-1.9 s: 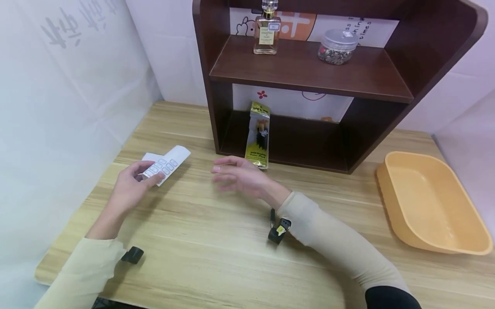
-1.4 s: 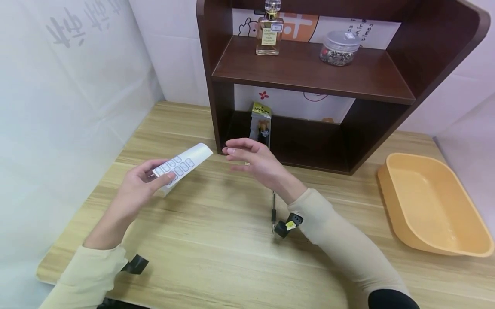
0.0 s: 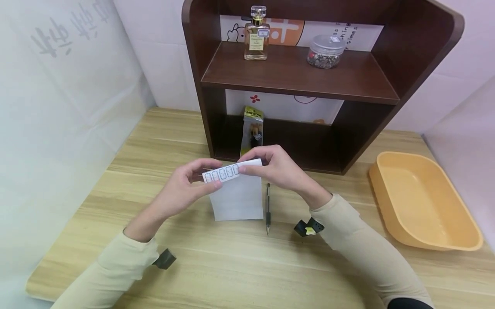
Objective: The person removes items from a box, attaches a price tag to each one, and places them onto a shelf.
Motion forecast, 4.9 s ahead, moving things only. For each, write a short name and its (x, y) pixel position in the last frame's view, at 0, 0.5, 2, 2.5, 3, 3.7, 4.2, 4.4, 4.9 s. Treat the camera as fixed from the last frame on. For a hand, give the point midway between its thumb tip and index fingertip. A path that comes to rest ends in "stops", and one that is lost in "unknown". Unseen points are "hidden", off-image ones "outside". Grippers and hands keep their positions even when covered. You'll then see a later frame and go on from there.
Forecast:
white sheet of blue-bordered labels: (235, 188) (236, 192) (225, 193) (222, 190) (196, 174) (127, 147) (159, 159) (163, 169) (162, 170)
small price tag sticker: (236, 169) (238, 169) (226, 167) (230, 168) (252, 170) (270, 186) (275, 197) (274, 199) (273, 202)
left hand: (226, 175) (228, 174) (219, 172) (214, 171) (182, 160) (122, 139) (160, 166) (174, 174) (187, 183)
right hand: (244, 169) (244, 168) (235, 167) (238, 168) (259, 171) (279, 186) (283, 195) (283, 198) (282, 202)

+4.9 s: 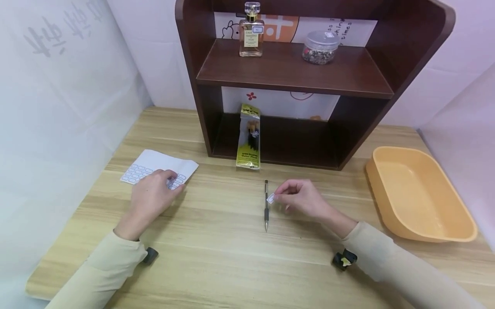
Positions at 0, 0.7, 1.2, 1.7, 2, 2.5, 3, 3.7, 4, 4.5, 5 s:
left hand: (184, 182) (222, 194) (256, 210) (264, 205) (267, 206) (268, 206) (268, 204) (268, 206) (269, 207) stops
right hand: (279, 199) (277, 196) (275, 192) (273, 191) (273, 190) (267, 186) (265, 188) (271, 185) (273, 183) (296, 167) (364, 138)

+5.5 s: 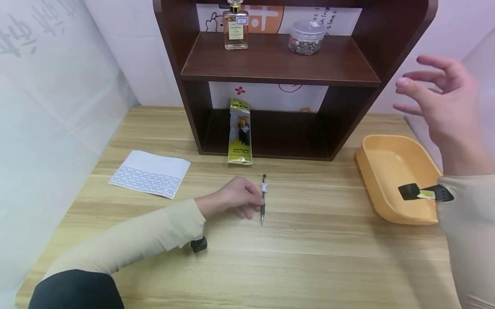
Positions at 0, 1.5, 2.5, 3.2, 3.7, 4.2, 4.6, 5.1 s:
small price tag sticker: (264, 187) (270, 184) (276, 165) (297, 146) (303, 128) (301, 123) stops
black gel pen: (263, 199) (265, 195) (274, 178) (297, 159) (303, 139) (301, 134) stops
left hand: (268, 203) (269, 201) (280, 180) (303, 158) (308, 139) (306, 133) (303, 133) (301, 133)
right hand: (413, 74) (389, 60) (390, 60) stops

